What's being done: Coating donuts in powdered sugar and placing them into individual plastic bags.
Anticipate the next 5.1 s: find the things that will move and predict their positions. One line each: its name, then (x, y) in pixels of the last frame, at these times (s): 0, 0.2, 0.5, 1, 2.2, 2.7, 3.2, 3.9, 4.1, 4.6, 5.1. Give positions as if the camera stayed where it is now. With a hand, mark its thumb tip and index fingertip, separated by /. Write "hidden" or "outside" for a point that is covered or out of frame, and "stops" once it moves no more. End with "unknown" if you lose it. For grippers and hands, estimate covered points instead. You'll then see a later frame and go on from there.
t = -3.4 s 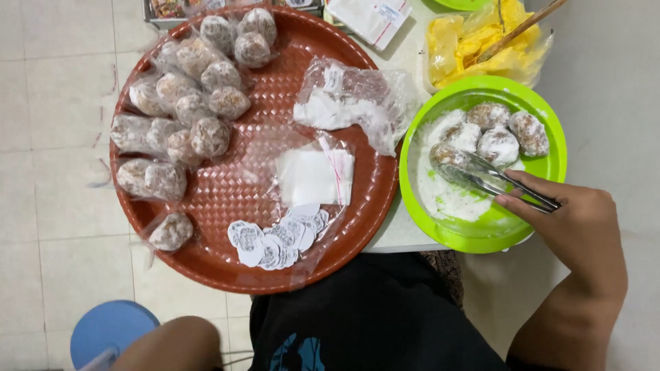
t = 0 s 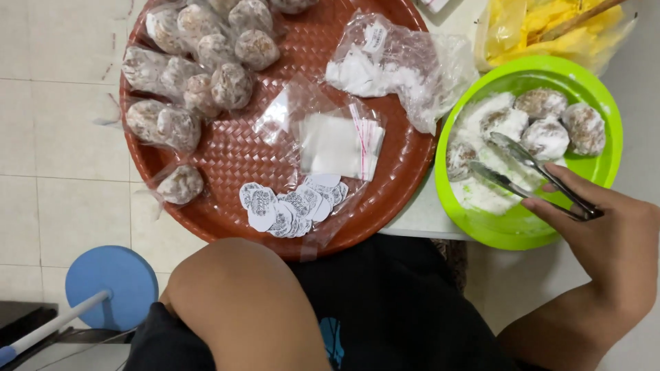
metal tongs: (536, 183) (511, 194) (500, 183) (559, 175) (534, 155) (525, 159) (513, 188) (558, 210) (563, 210) (551, 198) (539, 180)
sugar-coated donut: (460, 160) (460, 160) (457, 164) (474, 137) (476, 136) (476, 136) (462, 169) (461, 161) stops
right hand: (527, 207)/(548, 167) (511, 219)/(531, 178) (498, 203)/(518, 165) (548, 196)/(586, 162) (539, 167)/(553, 143) (522, 182)/(545, 134) (520, 214)/(541, 170) (551, 232)/(568, 186) (559, 227)/(576, 196) (553, 218)/(566, 203) (543, 198)/(557, 174)

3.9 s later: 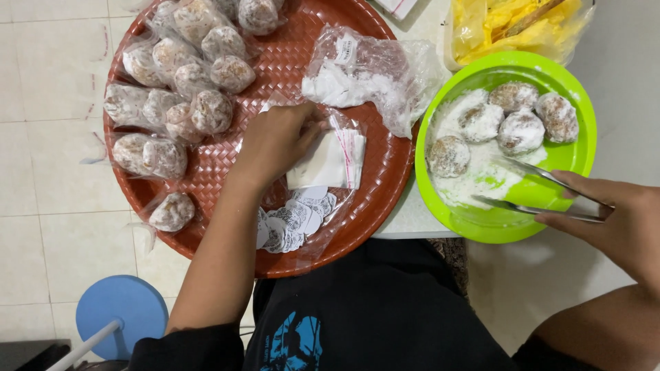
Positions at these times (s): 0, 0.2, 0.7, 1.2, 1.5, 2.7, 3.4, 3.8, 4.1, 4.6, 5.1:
metal tongs: (547, 196) (553, 195) (540, 184) (524, 168) (477, 144) (478, 157) (538, 178) (521, 181) (523, 182) (533, 183) (503, 179)
sugar-coated donut: (448, 157) (448, 157) (448, 157) (448, 157) (448, 157) (454, 176) (453, 176) (453, 176) (453, 176) (453, 176) (449, 166)
right hand: (542, 218)/(554, 171) (552, 212)/(565, 180) (544, 204)/(555, 187) (529, 186)/(540, 161) (489, 154)/(499, 148) (487, 166)/(479, 145) (549, 196)/(540, 164) (532, 194)/(523, 170) (530, 201)/(524, 167) (539, 209)/(540, 164) (507, 204)/(511, 161)

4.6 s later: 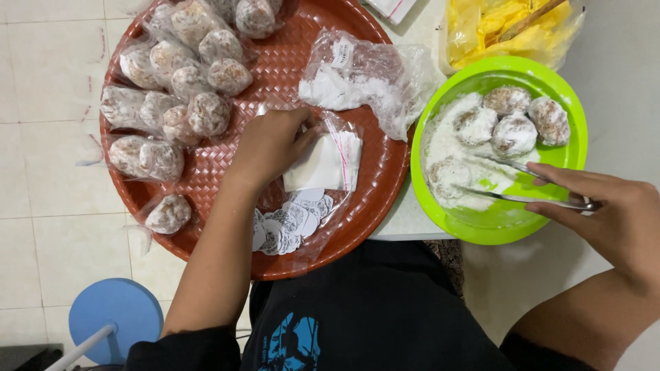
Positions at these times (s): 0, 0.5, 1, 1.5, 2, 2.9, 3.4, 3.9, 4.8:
metal tongs: (526, 185) (497, 182) (508, 185) (508, 177) (500, 168) (500, 175) (504, 177) (506, 187) (492, 161)
sugar-coated donut: (448, 178) (445, 169) (444, 165) stops
right hand: (532, 212)/(533, 167) (501, 206)/(505, 164) (518, 209)/(524, 163) (518, 189)/(509, 174) (511, 179)/(502, 163) (510, 185)/(501, 172) (512, 187)/(504, 169) (517, 206)/(521, 168) (498, 180)/(489, 141)

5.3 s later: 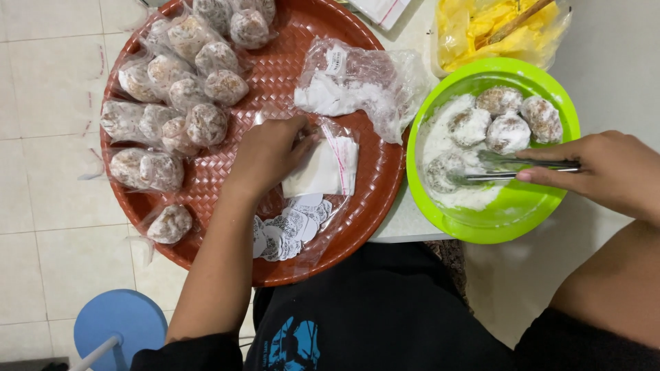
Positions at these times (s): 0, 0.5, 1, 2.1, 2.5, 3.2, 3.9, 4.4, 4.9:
metal tongs: (518, 167) (521, 184) (540, 180) (508, 185) (493, 158) (456, 148) (511, 164) (523, 178) (531, 168)
sugar-coated donut: (445, 172) (452, 184) (481, 175) (448, 169) stops
right hand: (524, 180)/(516, 159) (529, 194)/(512, 179) (548, 194)/(541, 168) (511, 192)/(513, 181) (501, 181)/(503, 137) (462, 168)/(472, 154) (522, 177)/(515, 148) (532, 187)/(528, 163) (531, 184)/(532, 159)

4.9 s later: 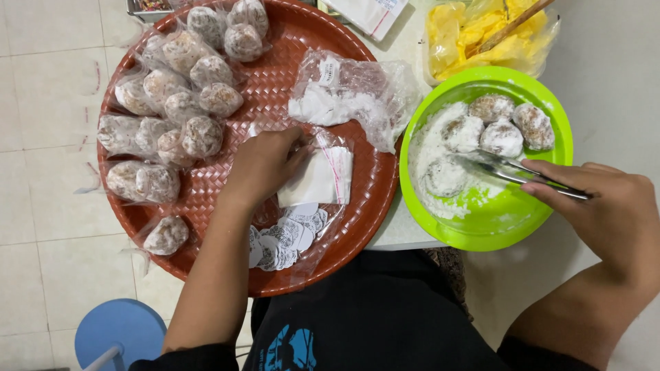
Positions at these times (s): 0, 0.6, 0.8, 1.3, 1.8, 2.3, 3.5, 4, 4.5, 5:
metal tongs: (524, 174) (518, 181) (521, 182) (514, 191) (509, 194) (526, 204) (501, 187) (502, 196) (499, 185) (496, 188)
sugar-coated donut: (445, 176) (445, 176) (445, 176) (445, 176) (445, 176) (445, 176) (440, 182) stops
right hand: (524, 190)/(524, 165) (522, 199)/(522, 174) (524, 199)/(524, 175) (524, 204)/(524, 180) (520, 207)/(518, 181) (525, 220)/(533, 179) (511, 200)/(503, 183) (509, 207)/(501, 183) (504, 200)/(500, 180) (504, 204)/(499, 183)

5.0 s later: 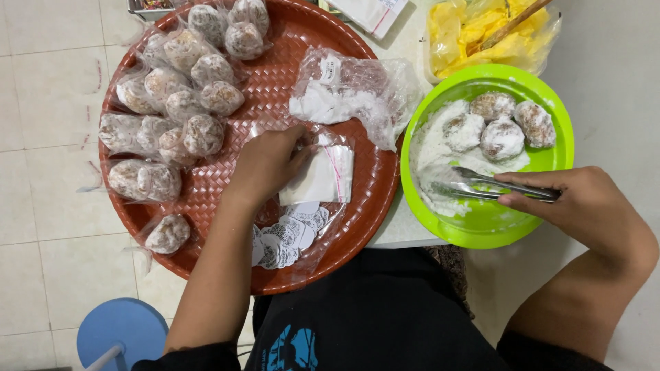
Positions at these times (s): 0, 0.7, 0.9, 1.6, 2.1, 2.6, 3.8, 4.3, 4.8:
metal tongs: (497, 187) (527, 179) (499, 159) (458, 140) (457, 142) (476, 155) (514, 191) (512, 175) (515, 186)
right hand: (505, 203)/(500, 181) (531, 195)/(530, 163) (513, 179)/(511, 143) (467, 152)/(491, 162) (466, 158)/(483, 147) (487, 167)/(485, 149) (523, 214)/(522, 173) (527, 190)/(523, 168) (527, 199)/(523, 177)

